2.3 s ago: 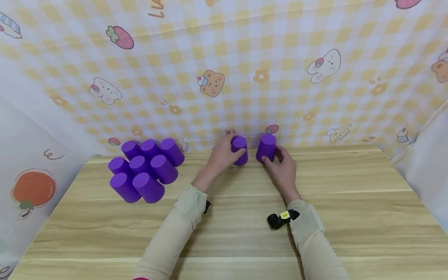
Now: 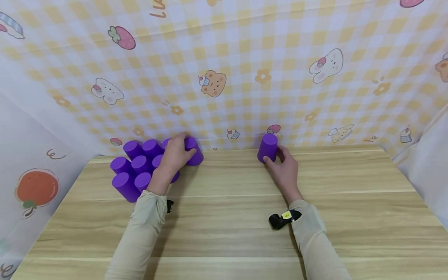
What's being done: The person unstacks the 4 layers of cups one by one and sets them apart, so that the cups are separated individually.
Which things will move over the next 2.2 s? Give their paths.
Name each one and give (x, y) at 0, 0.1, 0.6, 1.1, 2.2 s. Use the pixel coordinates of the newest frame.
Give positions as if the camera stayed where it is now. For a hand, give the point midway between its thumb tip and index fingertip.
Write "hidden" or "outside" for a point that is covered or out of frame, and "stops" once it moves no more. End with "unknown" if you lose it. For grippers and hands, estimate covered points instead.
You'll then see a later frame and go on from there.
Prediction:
purple plastic cup: (268, 148) (268, 148) (268, 148) (267, 149) (188, 174)
left hand: (189, 143) (189, 142) (193, 164) (209, 197) (181, 183)
right hand: (269, 152) (269, 152) (268, 152) (268, 152) (188, 175)

